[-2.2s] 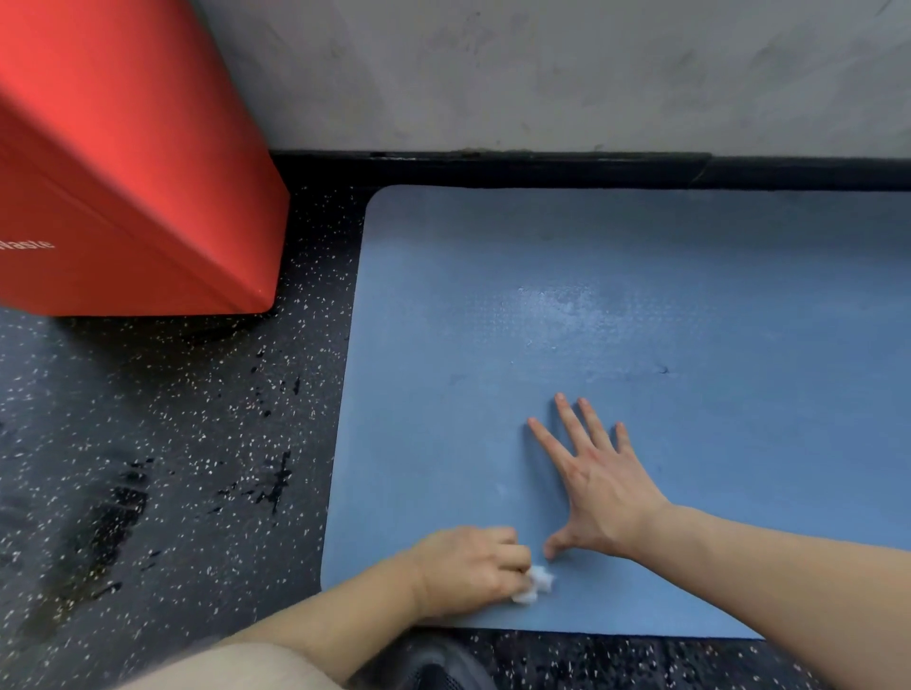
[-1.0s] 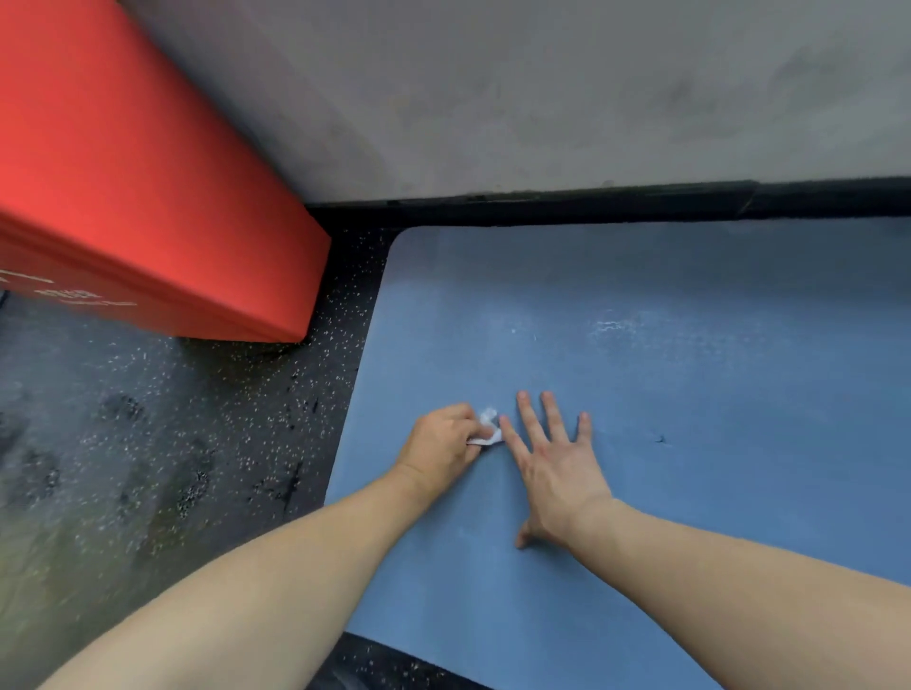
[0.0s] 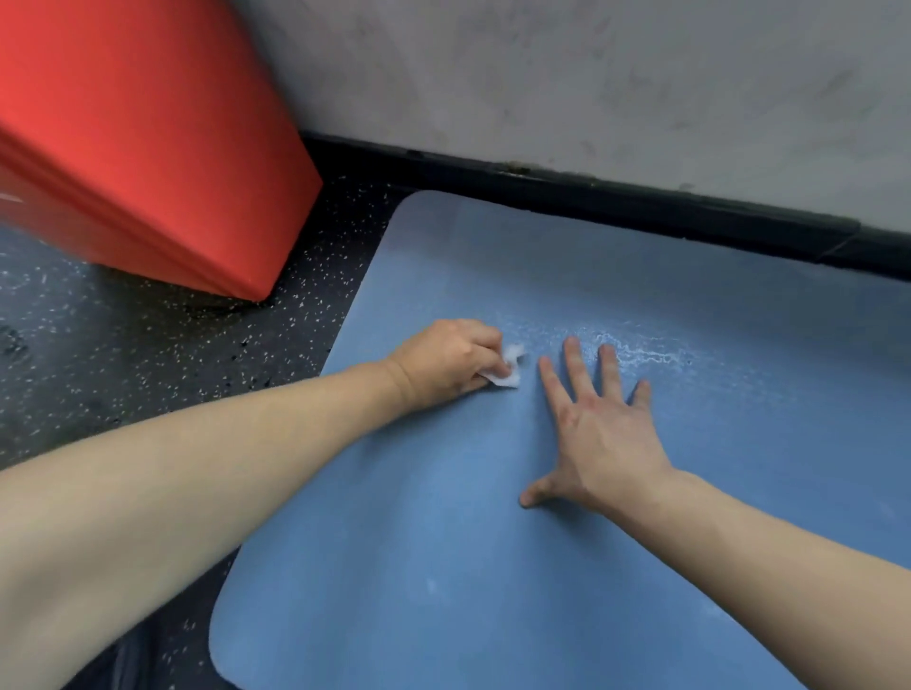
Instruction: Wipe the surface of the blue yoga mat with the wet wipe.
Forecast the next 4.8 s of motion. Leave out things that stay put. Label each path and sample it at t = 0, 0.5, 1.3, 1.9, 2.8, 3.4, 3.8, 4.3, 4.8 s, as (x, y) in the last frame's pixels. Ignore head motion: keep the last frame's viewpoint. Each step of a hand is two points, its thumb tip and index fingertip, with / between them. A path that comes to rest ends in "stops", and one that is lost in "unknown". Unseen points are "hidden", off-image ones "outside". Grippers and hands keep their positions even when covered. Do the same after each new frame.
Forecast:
white wet wipe: (508, 367) (502, 261) (539, 252) (551, 304) (538, 373) (538, 432) (511, 519) (500, 595) outside
left hand: (497, 382)/(499, 380) (487, 275)/(499, 270) (519, 255)/(527, 255) (534, 306)/(540, 307) (520, 377)/(529, 373) (528, 438)/(532, 434) (506, 527)/(509, 527) (496, 595)/(492, 589) outside
right hand: (514, 495)/(549, 349) (513, 495)/(548, 349) (608, 405)/(627, 260) (610, 408)/(627, 263) (582, 530)/(596, 360) (576, 629)/(576, 432) (577, 650)/(572, 456) (578, 669)/(567, 478) outside/(558, 661)

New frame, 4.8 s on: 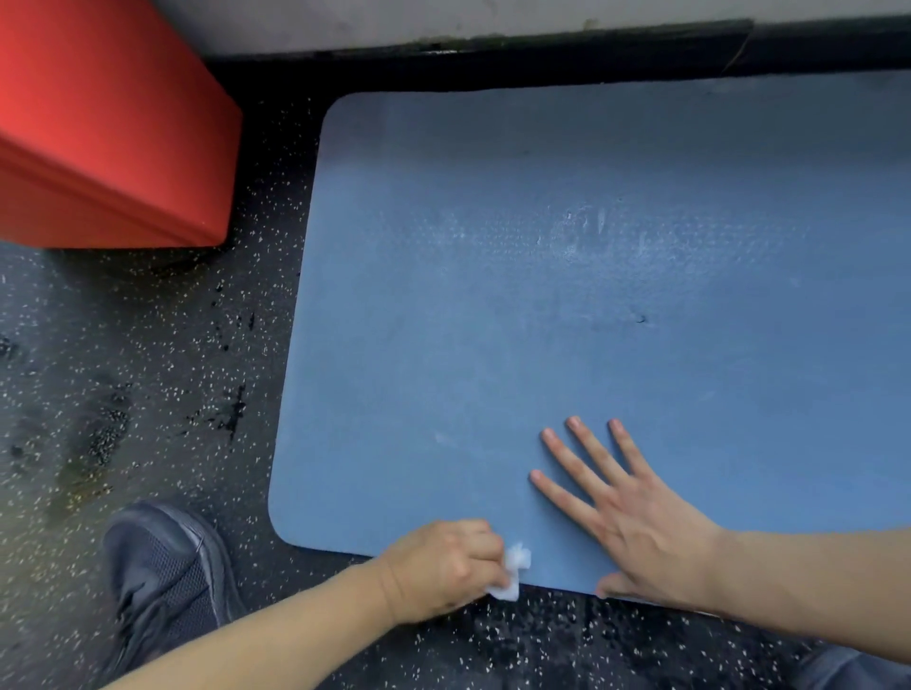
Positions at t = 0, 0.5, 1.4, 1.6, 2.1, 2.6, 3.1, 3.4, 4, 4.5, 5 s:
white wet wipe: (512, 570) (528, 500) (529, 351) (537, 330) (510, 196) (573, 234) (510, 111) (532, 88) (617, 191) (583, 160) (614, 221)
left hand: (507, 582)/(507, 582) (529, 511)/(529, 510) (523, 355)/(523, 357) (528, 333)/(525, 337) (508, 209)/(506, 209) (555, 243)/(557, 241) (503, 129)/(509, 121) (509, 102)/(522, 95) (587, 202)/(600, 201) (571, 180)/(582, 173) (608, 231)/(593, 233)
right hand: (611, 608)/(552, 465) (595, 503)/(556, 373) (613, 505)/(570, 362) (605, 500)/(568, 363) (607, 371)/(619, 224) (607, 370)/(618, 225) (595, 303)/(613, 161) (594, 301)/(615, 162) (632, 305)/(645, 160) (635, 305)/(644, 158) (631, 353)/(668, 237)

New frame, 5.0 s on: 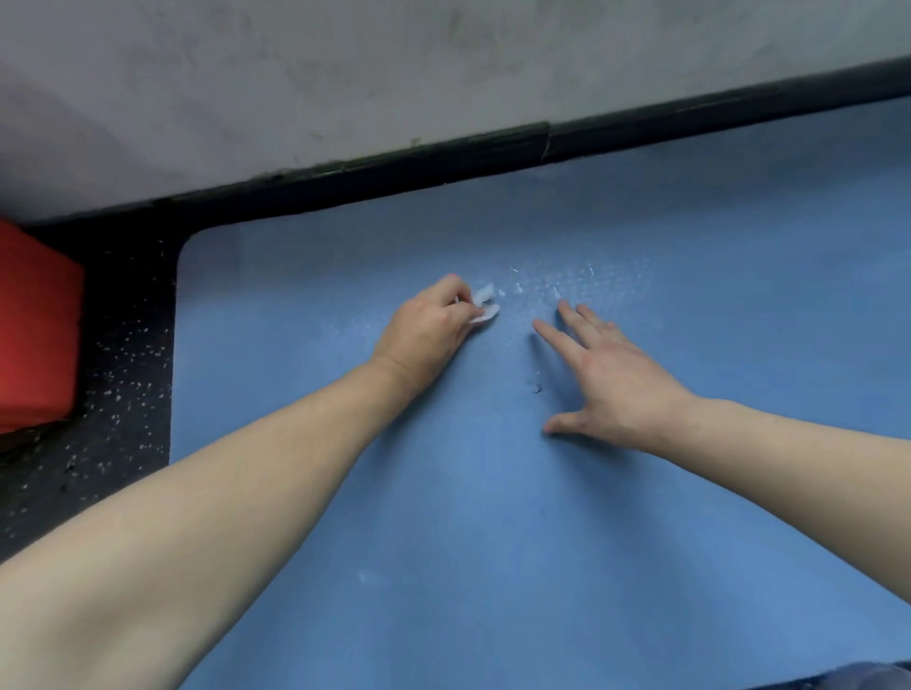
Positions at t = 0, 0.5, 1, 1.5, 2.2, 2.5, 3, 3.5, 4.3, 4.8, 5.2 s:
white wet wipe: (484, 304) (465, 299) (472, 329) (422, 284) (428, 309) (471, 334) (506, 417) (483, 424) (517, 533) (504, 539) (529, 623)
left hand: (480, 315)/(470, 318) (469, 294)/(451, 295) (464, 338)/(447, 340) (428, 304)/(417, 307) (414, 307)/(422, 291) (458, 342)/(475, 324) (481, 429)/(508, 423) (451, 414)/(473, 406) (510, 547)/(515, 545) (492, 552)/(504, 543) (523, 633)/(531, 628)
right hand: (533, 429)/(534, 310) (508, 470)/(521, 318) (513, 473)/(519, 328) (517, 477)/(521, 328) (521, 479)/(520, 332) (522, 477)/(521, 332) (541, 566)/(539, 391) (559, 608)/(551, 428) (569, 629)/(553, 445) (581, 651)/(540, 471) (581, 652)/(541, 472)

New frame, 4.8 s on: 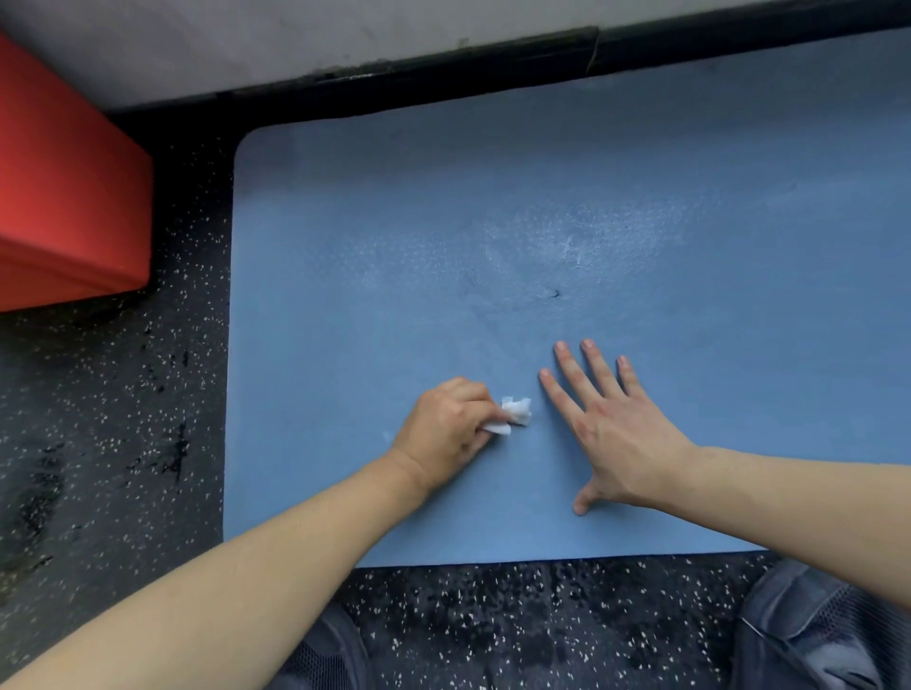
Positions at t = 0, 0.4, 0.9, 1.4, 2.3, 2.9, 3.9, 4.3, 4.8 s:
white wet wipe: (511, 414) (526, 479) (577, 439) (551, 297) (542, 202) (525, 129) (513, 87) (539, 78) (499, 82)
left hand: (500, 424)/(511, 417) (519, 486)/(527, 483) (571, 450)/(570, 452) (542, 302)/(550, 299) (533, 208)/(538, 208) (520, 138)/(530, 137) (493, 91)/(506, 86) (534, 77)/(535, 81) (478, 75)/(499, 57)
right hand: (567, 507)/(550, 361) (567, 508)/(550, 363) (605, 434)/(601, 287) (604, 433)/(601, 291) (605, 431)/(601, 292) (607, 433)/(601, 289) (565, 246)/(572, 126) stops

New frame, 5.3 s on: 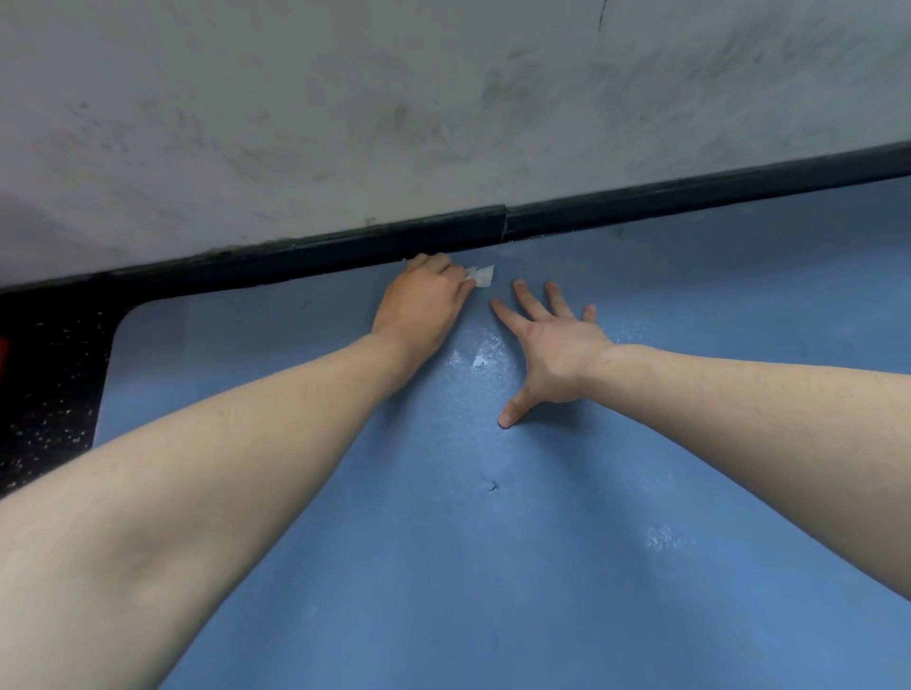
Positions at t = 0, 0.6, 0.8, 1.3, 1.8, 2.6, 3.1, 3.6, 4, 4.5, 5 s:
white wet wipe: (480, 276) (468, 268) (441, 253) (437, 265) (438, 276) (486, 284) (429, 229) (451, 268) (485, 302) (510, 365) (487, 371)
left hand: (466, 278)/(455, 291) (442, 250)/(456, 275) (401, 255)/(418, 257) (406, 255)/(385, 250) (395, 248)/(377, 245) (492, 274)/(448, 247) (418, 239)/(421, 227) (441, 280)/(443, 274) (471, 319)/(484, 313) (502, 382)/(510, 372) (476, 384)/(478, 372)
right hand: (495, 427)/(499, 297) (495, 271)/(484, 272) (502, 281)/(493, 268) (478, 279)/(488, 264) (480, 267)/(489, 273) (494, 286)/(476, 280) (517, 276)/(512, 270) (518, 342)/(506, 310) (533, 434)/(527, 302) (592, 497)/(545, 343) (578, 563)/(541, 382)

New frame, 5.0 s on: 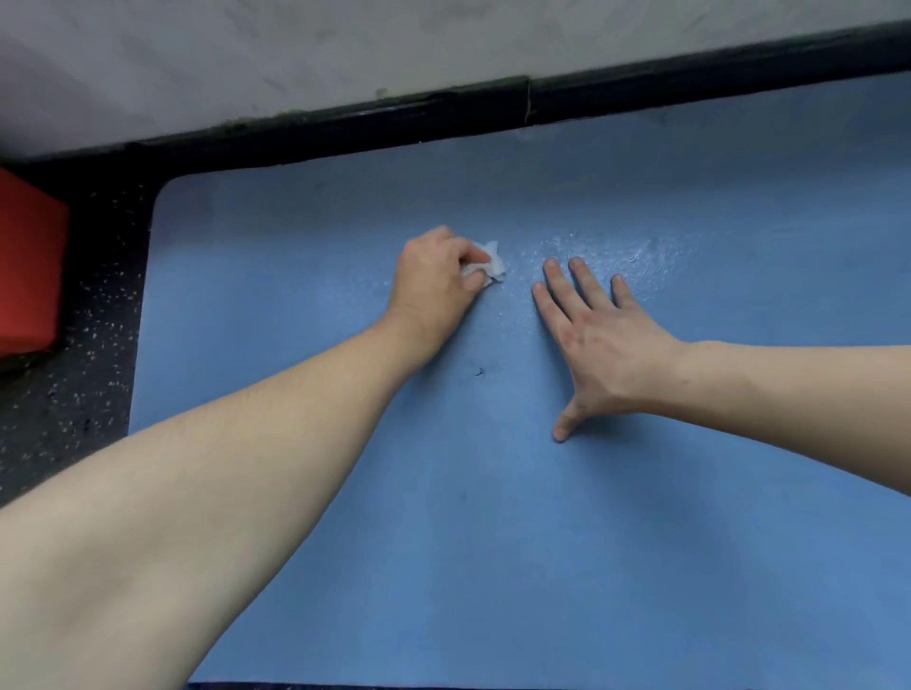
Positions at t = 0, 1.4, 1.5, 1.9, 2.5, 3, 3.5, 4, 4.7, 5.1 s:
white wet wipe: (488, 263) (518, 505) (500, 475) (538, 629) (568, 609) (515, 429) (563, 510) (565, 526) (593, 556) (566, 423)
left hand: (475, 275)/(480, 264) (509, 517)/(503, 512) (494, 495)/(493, 488) (526, 652)/(522, 642) (556, 634)/(557, 624) (507, 438)/(515, 420) (547, 513)/(566, 503) (549, 546)/(555, 538) (557, 563)/(579, 556) (533, 436)/(553, 425)
right hand: (545, 443)/(539, 276) (584, 602)/(534, 415) (590, 611)/(533, 425) (604, 604)/(537, 430) (593, 522)/(548, 355) (617, 493)/(554, 335) (617, 494)/(554, 334) (618, 493)/(555, 334) (616, 494)/(556, 335) (606, 444)/(578, 277)

